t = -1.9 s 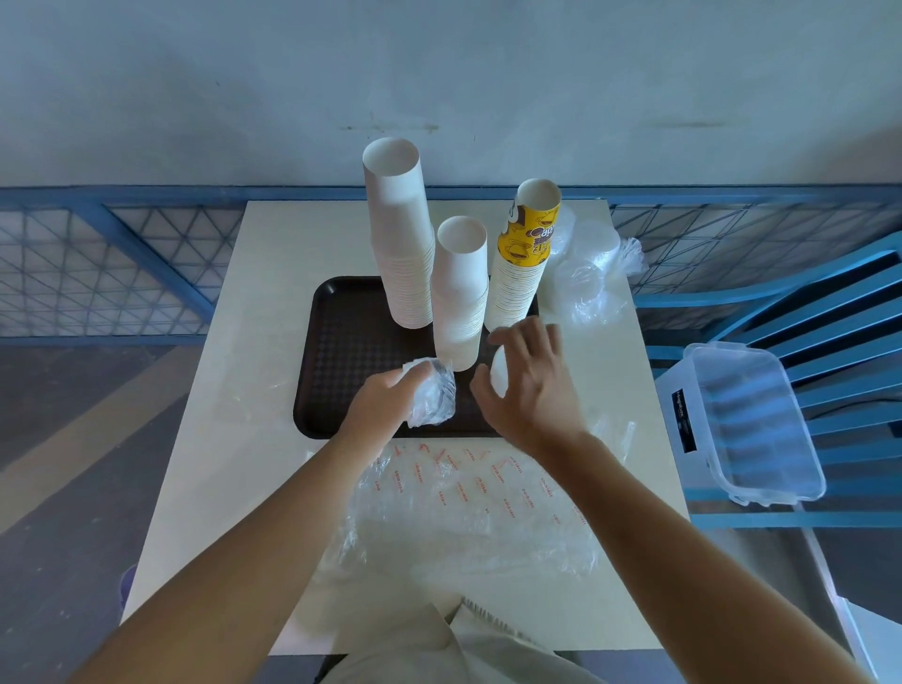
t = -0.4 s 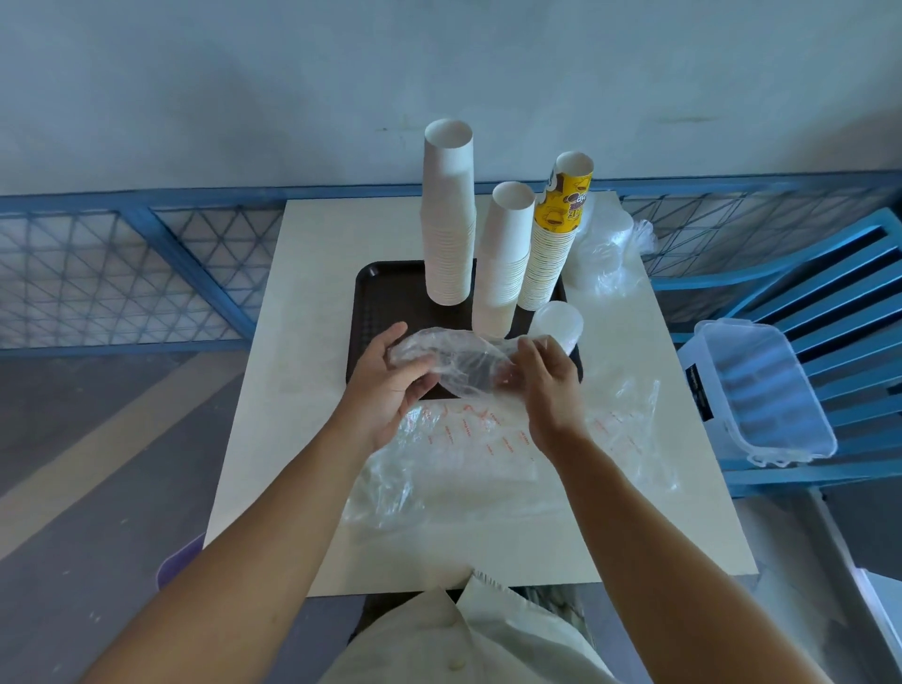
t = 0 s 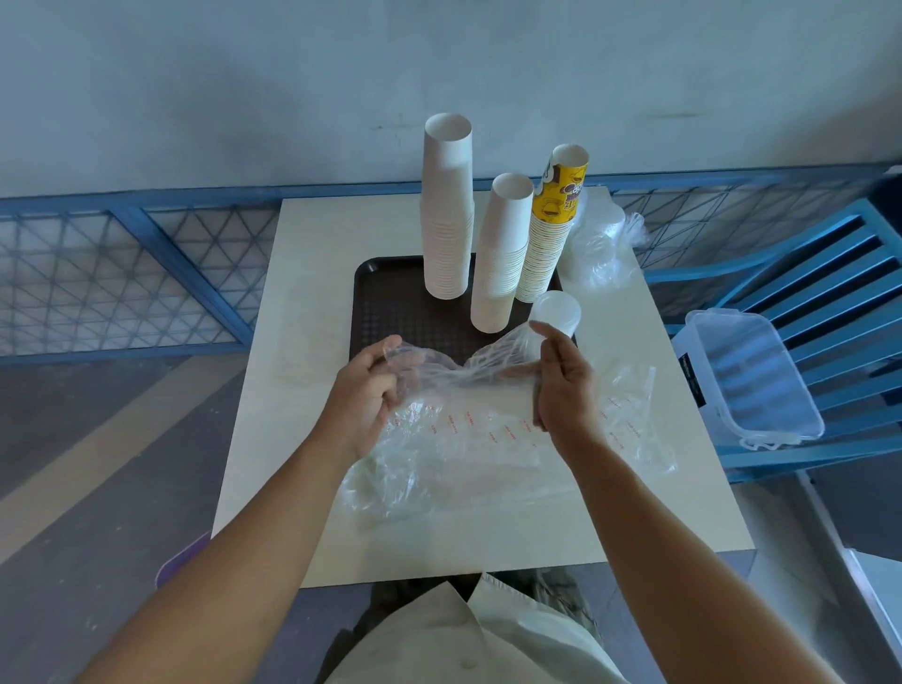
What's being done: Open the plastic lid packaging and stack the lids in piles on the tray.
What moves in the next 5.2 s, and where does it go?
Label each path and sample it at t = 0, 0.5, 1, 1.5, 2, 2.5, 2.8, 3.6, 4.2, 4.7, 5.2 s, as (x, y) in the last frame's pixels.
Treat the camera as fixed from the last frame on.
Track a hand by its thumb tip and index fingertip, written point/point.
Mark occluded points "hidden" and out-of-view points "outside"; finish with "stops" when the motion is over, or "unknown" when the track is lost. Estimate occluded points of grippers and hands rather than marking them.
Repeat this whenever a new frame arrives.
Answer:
empty clear plastic sleeve: (462, 378) (464, 433) (474, 439) (474, 439) (461, 446) (483, 444) stops
left hand: (391, 398)/(403, 350) (397, 401)/(396, 386) (424, 425)/(418, 396) (464, 446)/(456, 403) (461, 455)/(447, 417) (456, 449)/(452, 413) (465, 455)/(457, 407) (488, 375)/(488, 350) (621, 273)/(615, 242) (647, 236)/(615, 217) (616, 221)/(580, 218)
right hand: (554, 341)/(532, 322) (552, 416)/(566, 372) (556, 432)/(570, 389) (520, 436)/(531, 394) (469, 445)/(473, 410) (519, 437)/(524, 402) (514, 442)/(518, 407) (570, 412)/(567, 395) (663, 305)/(661, 284) (645, 251)/(639, 239) (577, 185)/(575, 156)

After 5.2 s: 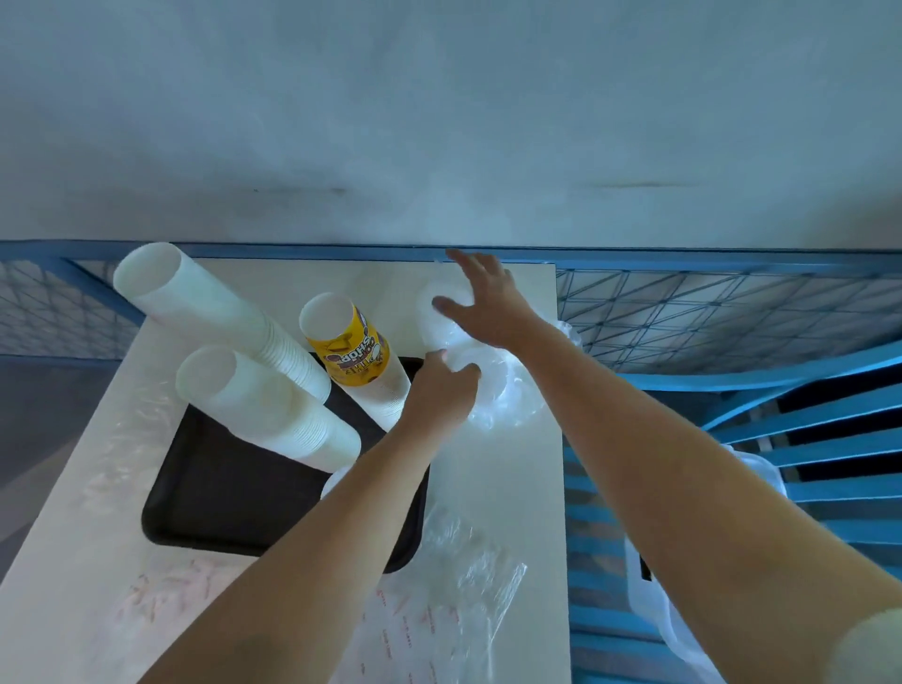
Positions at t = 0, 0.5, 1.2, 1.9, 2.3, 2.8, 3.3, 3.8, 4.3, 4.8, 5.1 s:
plastic-wrapped stack of lids: (444, 319) (451, 308) (511, 321) (425, 491) (166, 614) (76, 650) (152, 572) (178, 520) (175, 491) (146, 488) (155, 483)
left hand: (470, 369)/(444, 344) (457, 376)/(429, 358) (454, 334)/(470, 334) (357, 519)/(359, 517) (149, 602)/(153, 595) (54, 610)/(79, 617) (137, 570)/(152, 560) (173, 528)/(172, 522) (130, 435)/(151, 454) (140, 480)/(143, 463) (139, 523)/(151, 434)
right hand: (438, 302)/(451, 255) (435, 322)/(443, 271) (511, 324)/(536, 253) (418, 534)/(461, 427) outside/(142, 565) outside/(44, 607) (88, 635)/(133, 523) (134, 558)/(168, 473) (173, 535)/(220, 472) (126, 512)/(183, 440) (142, 517)/(192, 453)

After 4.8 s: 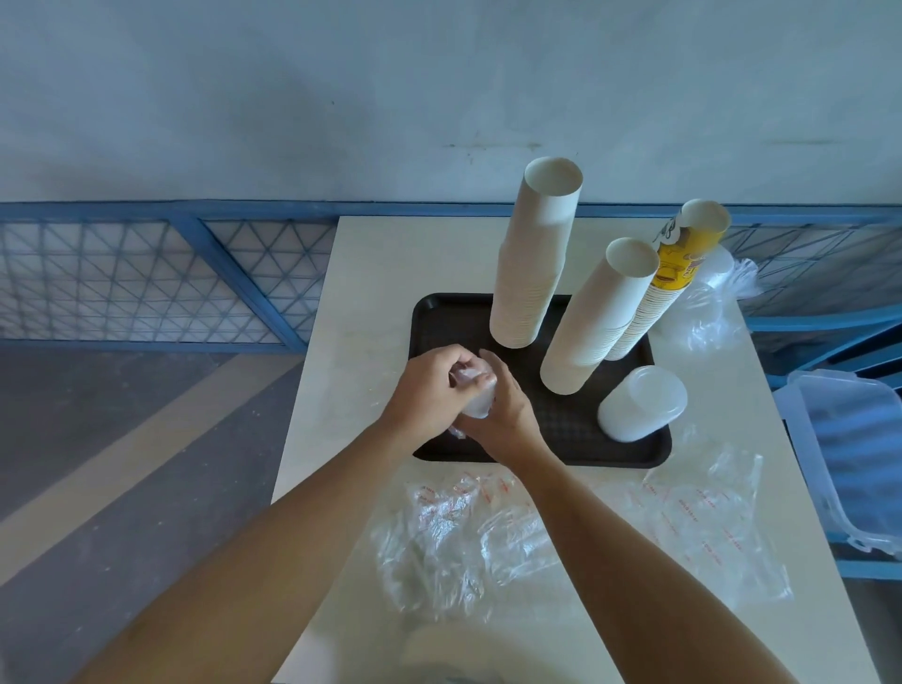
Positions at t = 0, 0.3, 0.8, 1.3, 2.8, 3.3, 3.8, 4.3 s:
plastic-wrapped stack of lids: (475, 391) (464, 391) (463, 395) (463, 391) (463, 395) (455, 401) stops
left hand: (491, 377)/(478, 366) (474, 420)/(452, 349) (474, 432)/(455, 366) (467, 419)/(454, 357) (483, 427)/(465, 373) (483, 434)/(462, 386) (486, 433)/(463, 384) (481, 423)/(465, 380)
right hand: (447, 416)/(479, 354) (449, 424)/(478, 369) (446, 435)/(482, 371) (457, 425)/(476, 371) (459, 415)/(462, 339) (457, 421)/(443, 364) stops

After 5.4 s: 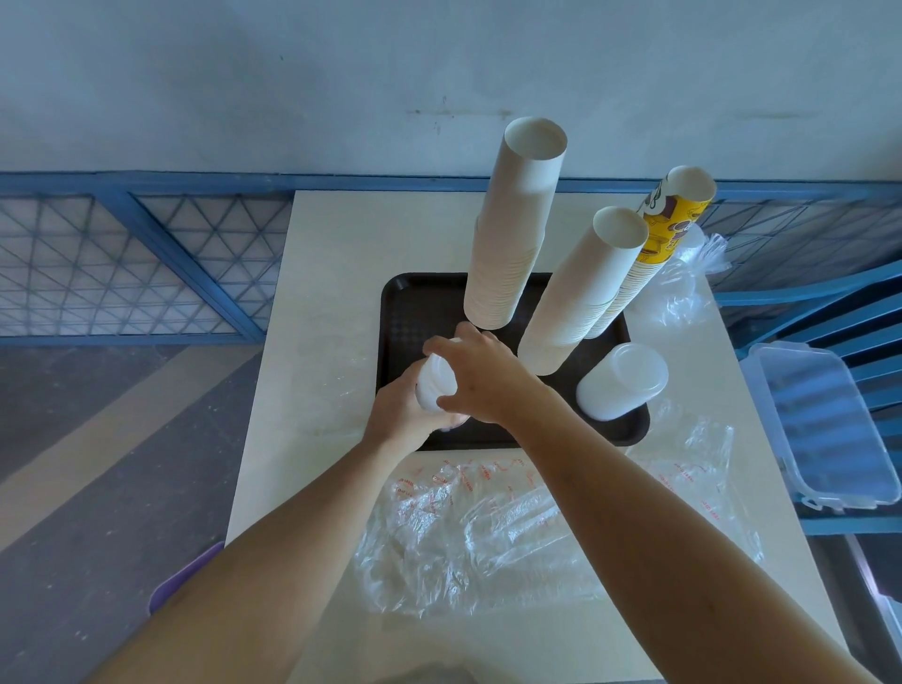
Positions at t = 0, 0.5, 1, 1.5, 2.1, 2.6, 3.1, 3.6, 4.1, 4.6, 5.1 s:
small stack of white lids: hidden (510, 404) (515, 404) (525, 400) (521, 391) (525, 392) (530, 391) stops
left hand: (466, 415)/(440, 365) (464, 417)/(434, 361) (465, 415)/(435, 362) (467, 416)/(435, 364) (466, 413)/(435, 362) (467, 414)/(437, 362) (468, 415)/(436, 363) (468, 415)/(436, 362) (466, 414)/(435, 362) (470, 423)/(438, 366) (464, 445)/(414, 351)
right hand: (437, 402)/(425, 345) (503, 433)/(499, 375) (503, 427)/(498, 373) (513, 423)/(510, 375) (505, 410)/(518, 363) (502, 415)/(522, 367) (502, 412)/(528, 364) (506, 403)/(541, 365) (500, 400)/(548, 370) (504, 415)/(518, 380) (471, 421)/(478, 350)

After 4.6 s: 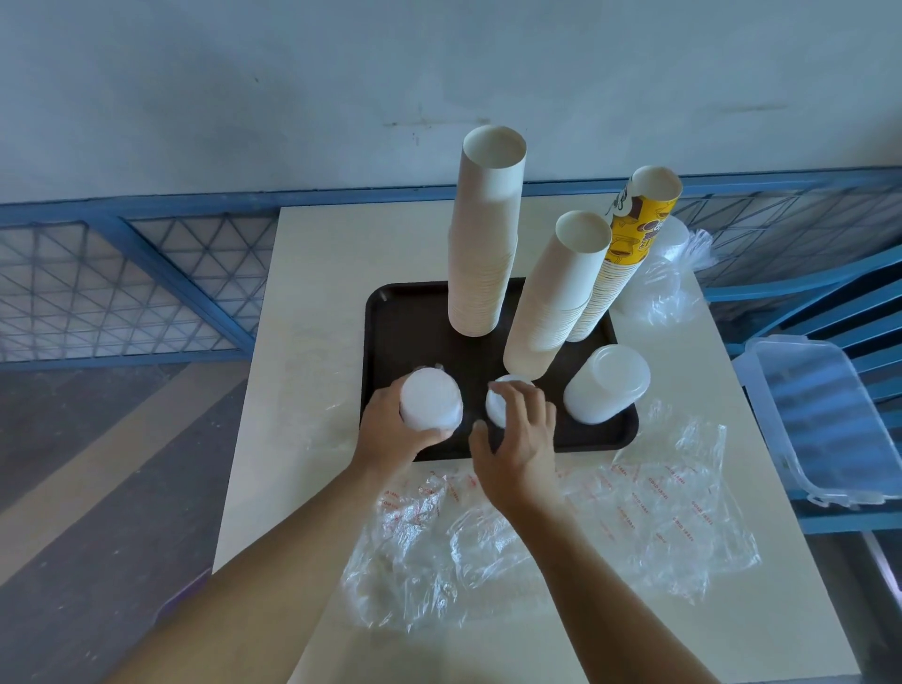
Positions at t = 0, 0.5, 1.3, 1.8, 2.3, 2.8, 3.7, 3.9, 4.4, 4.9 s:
plastic-wrapped stack of lids: (430, 402) (430, 403) (417, 406) (412, 408) (415, 407) (418, 408) (427, 407) stops
small stack of white lids: hidden hidden hidden hidden hidden hidden (457, 375) (492, 391) stops
left hand: (453, 432)/(420, 376) (446, 456)/(396, 363) (431, 431)/(416, 384) (436, 436)/(417, 391) (437, 433)/(417, 380) stops
right hand: (485, 424)/(497, 387) (453, 431)/(458, 358) (412, 425)/(411, 357) (422, 423)/(409, 369) (419, 425)/(410, 363) (424, 428)/(417, 365) (449, 409)/(455, 341) (489, 417)/(491, 351) (494, 425)/(498, 367) (482, 423)/(479, 376)

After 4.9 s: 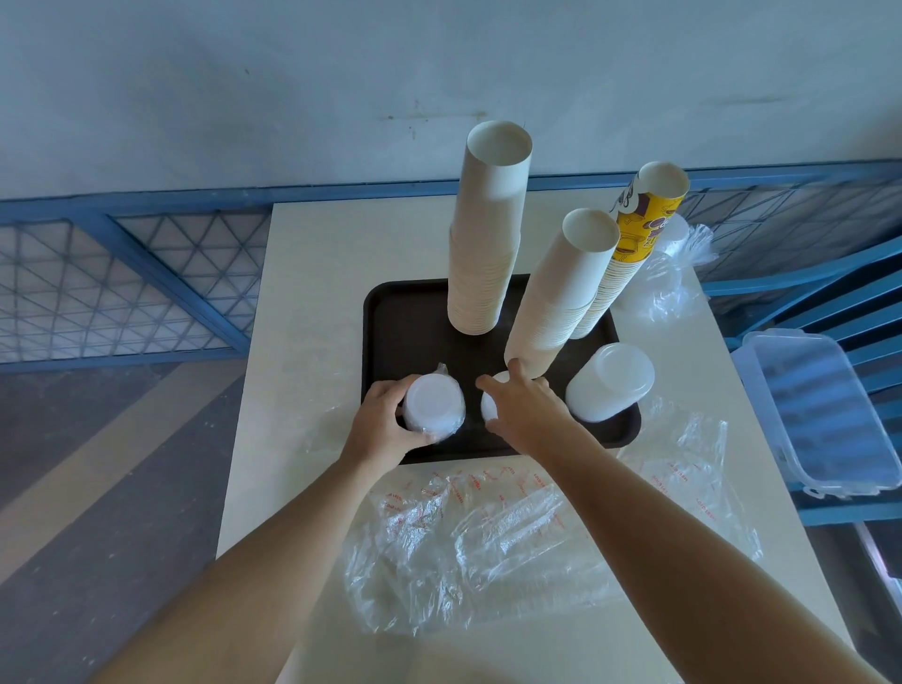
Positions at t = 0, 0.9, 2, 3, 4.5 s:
plastic-wrapped stack of lids: (434, 406) (435, 406) (433, 409) (450, 404) (610, 474)
small stack of white lids: (496, 398) (506, 400) (529, 396) stops
left hand: (435, 440)/(420, 379) (434, 439)/(417, 378) (441, 439)/(421, 383) (410, 381)/(441, 374) (659, 534)/(594, 420)
right hand: (485, 424)/(481, 376) (484, 425)/(506, 372) (457, 419)/(458, 391) (475, 399)/(466, 357) (636, 532)/(591, 390)

